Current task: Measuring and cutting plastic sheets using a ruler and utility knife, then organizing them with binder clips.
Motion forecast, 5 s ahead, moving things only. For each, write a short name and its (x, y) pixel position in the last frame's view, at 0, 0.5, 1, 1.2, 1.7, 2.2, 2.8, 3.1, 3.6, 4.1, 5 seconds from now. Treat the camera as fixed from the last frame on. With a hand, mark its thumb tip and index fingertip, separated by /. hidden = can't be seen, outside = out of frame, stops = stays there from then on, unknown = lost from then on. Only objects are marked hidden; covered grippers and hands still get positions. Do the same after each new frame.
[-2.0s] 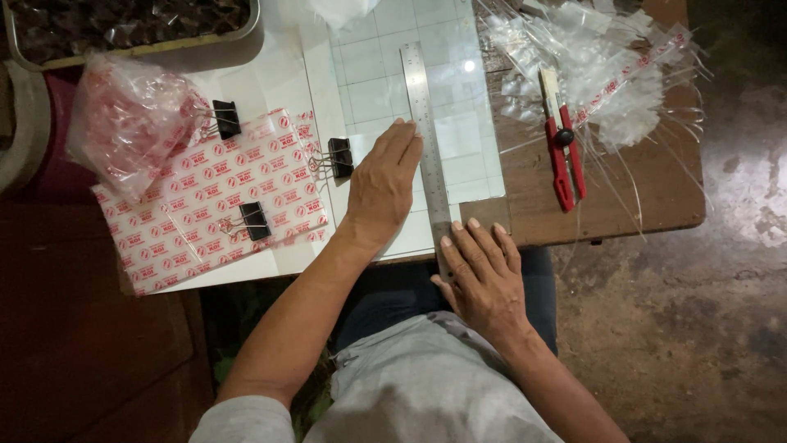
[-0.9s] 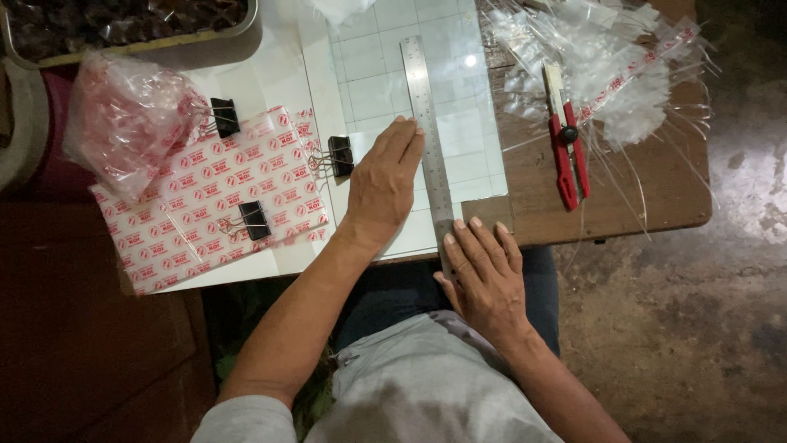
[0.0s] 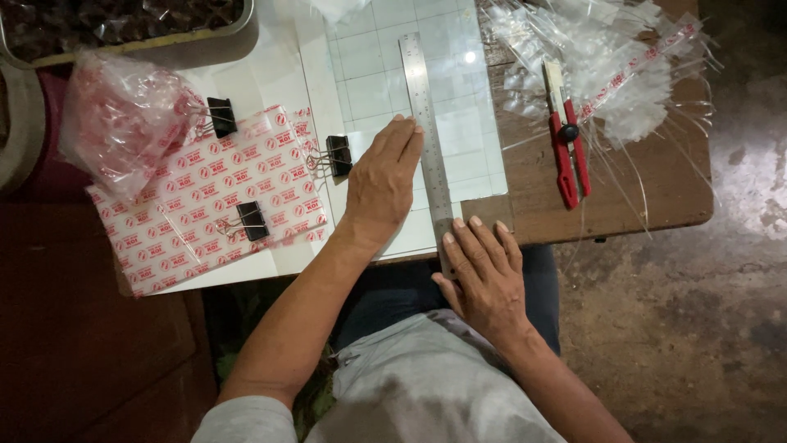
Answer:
red utility knife: (566, 134) (566, 134) (566, 134) (566, 134) (566, 134) (566, 134) (565, 129) (480, 163) (454, 172) (455, 186) (551, 154)
left hand: (411, 146)/(422, 130) (412, 146)/(422, 131) (411, 147)/(422, 131) (411, 147)/(422, 131) (436, 171)/(422, 137) (440, 188)/(419, 145) (439, 192)/(421, 145) (438, 187)/(425, 140) (438, 188)/(425, 143) (440, 185)/(428, 142) (433, 182)/(422, 146)
right hand: (432, 272)/(444, 234) (432, 271)/(444, 235) (432, 271)/(444, 234) (431, 272)/(444, 235) (431, 271)/(445, 235) (455, 250)/(474, 214) (559, 150)/(579, 131) (490, 187)/(497, 153) (464, 208)/(460, 157) (465, 227)/(457, 172) (554, 177)/(563, 159)

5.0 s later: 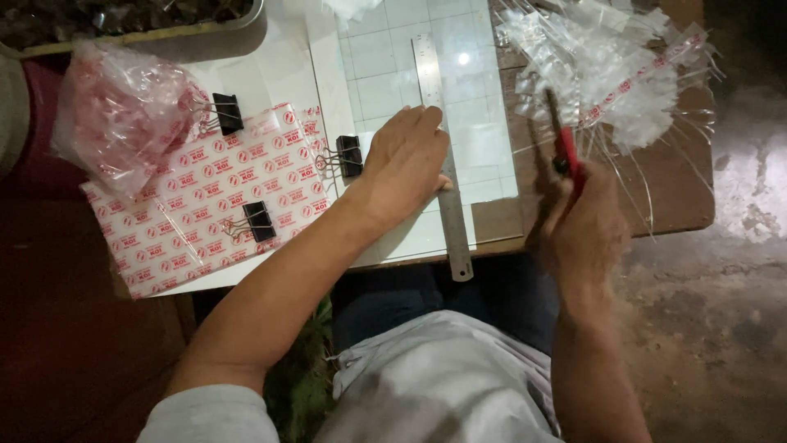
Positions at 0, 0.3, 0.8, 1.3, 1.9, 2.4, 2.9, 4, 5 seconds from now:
steel ruler: (443, 155) (447, 160) (447, 160) (447, 160) (447, 160) (447, 160) (447, 159) (523, 148) (479, 144)
red utility knife: (566, 158) (598, 118) (591, 121) stops
black binder clip holding clear plastic strips: (349, 156) (349, 156) (349, 156) (349, 156) (349, 156) (349, 156) (354, 159) (355, 172) (380, 149)
small stack of clear plastic squares: (473, 144) (479, 144) (487, 144) (418, 13) outside hidden hidden hidden hidden
left hand: (444, 184)/(434, 147) (467, 152)/(467, 128) (477, 156)/(489, 135) (423, 42)/outside outside (329, 59)/(309, 73) (365, 193)/(351, 139) (336, 158)/(347, 163) (385, 173)/(369, 127)
right hand: (568, 181)/(577, 162) (599, 141)/(608, 123) (600, 136)/(616, 117) (590, 137)/(644, 107) (596, 135)/(640, 110) (609, 153)/(629, 130) (448, 284)/(461, 232) (565, 227)/(566, 193) (500, 246)/(497, 215)

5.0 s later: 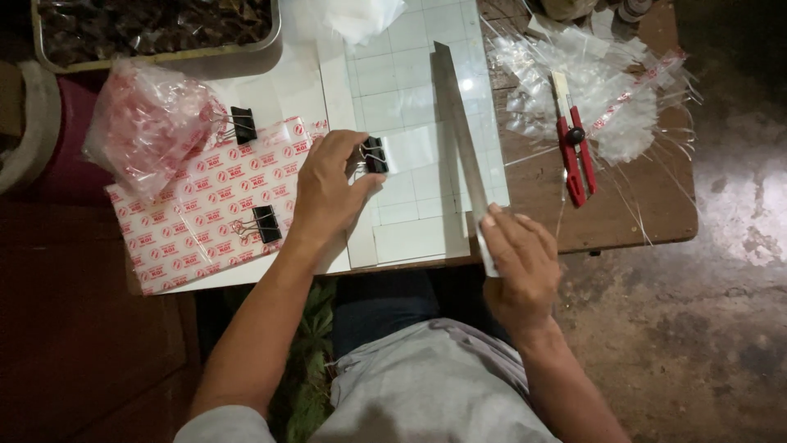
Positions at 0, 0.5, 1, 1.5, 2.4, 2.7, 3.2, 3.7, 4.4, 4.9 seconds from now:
steel ruler: (467, 154) (446, 159) stops
black binder clip holding clear plastic strips: (375, 155) (389, 147) (394, 144) (394, 144) (398, 131) stops
left hand: (381, 179)/(367, 137) (391, 175)/(380, 122) (393, 174)/(380, 119) (393, 175)/(379, 119) (417, 172)/(407, 129) (417, 151)/(419, 146) stops
right hand: (484, 245)/(481, 217) (463, 249)/(452, 226) (461, 250)/(450, 230) (454, 252)/(444, 233) (439, 267)/(440, 235) (433, 272)/(442, 234) (433, 277)/(445, 232) stops

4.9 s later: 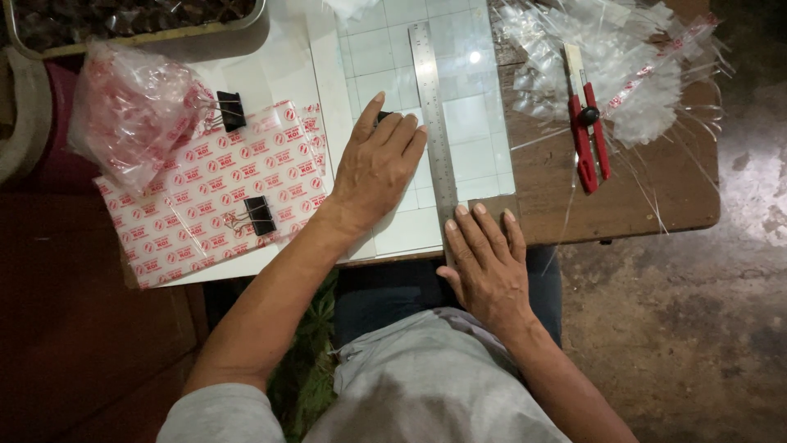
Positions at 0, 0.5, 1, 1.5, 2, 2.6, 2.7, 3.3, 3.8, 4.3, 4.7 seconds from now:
red utility knife: (587, 118) (587, 118) (587, 118) (587, 118) (586, 119) (468, 155) (465, 155) (456, 165) (462, 207) (568, 144) (582, 124)
left hand: (418, 136)/(422, 133) (421, 137)/(420, 139) (444, 172)/(423, 134) (449, 159)/(422, 152) (447, 167)/(420, 148) (449, 165)/(424, 148) (449, 166)/(424, 147) (447, 161)/(426, 152) (445, 165)/(426, 149) (449, 164)/(427, 141) (479, 149)/(472, 117)
right hand: (434, 267)/(446, 221) (433, 266)/(445, 221) (437, 265)/(447, 224) (545, 181)/(557, 155) (582, 139)/(602, 132) (476, 203)/(478, 145) (472, 198)/(474, 145) (474, 207)/(465, 157) (480, 254)/(469, 203) (562, 171)/(583, 138) (572, 149)/(596, 117)

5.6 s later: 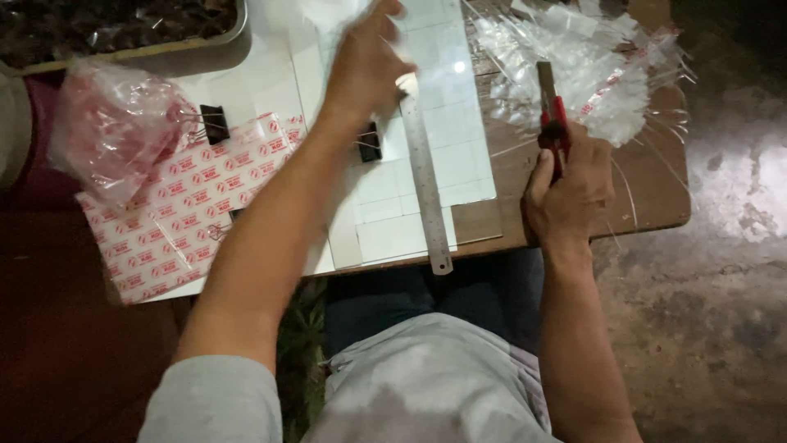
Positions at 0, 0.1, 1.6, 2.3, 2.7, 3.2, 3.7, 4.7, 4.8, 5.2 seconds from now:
steel ruler: (419, 155) (419, 155) (457, 138) (429, 132) (406, 140) (410, 139) stops
black binder clip holding clear plastic strips: (369, 143) (369, 143) (407, 128) (439, 122) (439, 122) (439, 122) stops
small stack of clear plastic squares: (400, 39) (358, 4) hidden hidden hidden hidden hidden hidden hidden hidden
left hand: (409, 71)/(406, 33) (382, 28)/(359, 12) (398, 126)/(412, 124) (372, 158)/(393, 148) (426, 243)/(408, 202) (435, 261)/(431, 224) (438, 252)/(435, 230) (386, 156)/(401, 134) (395, 143)/(406, 128) (398, 143)/(405, 135)
right hand: (548, 154)/(566, 118) (546, 152)/(568, 123) (517, 228)/(505, 211) (475, 229)/(457, 210) (429, 245)/(438, 201) (439, 146)/(447, 83) stops

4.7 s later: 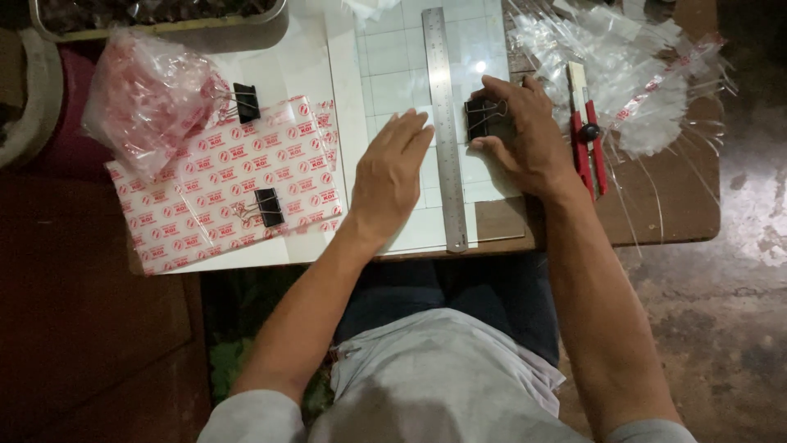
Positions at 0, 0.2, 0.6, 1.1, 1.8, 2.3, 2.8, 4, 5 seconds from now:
left hand: (415, 146)/(432, 125) (425, 134)/(437, 119) (427, 134)/(435, 127) (431, 132)/(438, 130) (434, 132)/(442, 128) (434, 132)/(442, 127) (434, 131)/(443, 126) (443, 139)/(445, 127) (448, 165)/(435, 141)
right hand: (470, 141)/(484, 80) (472, 139)/(483, 80) (474, 140)/(484, 78) (462, 211)/(470, 174) (439, 238)/(453, 197) (441, 237)/(454, 196) (438, 238)/(453, 196) (441, 237)/(453, 196) (577, 149)/(602, 136)

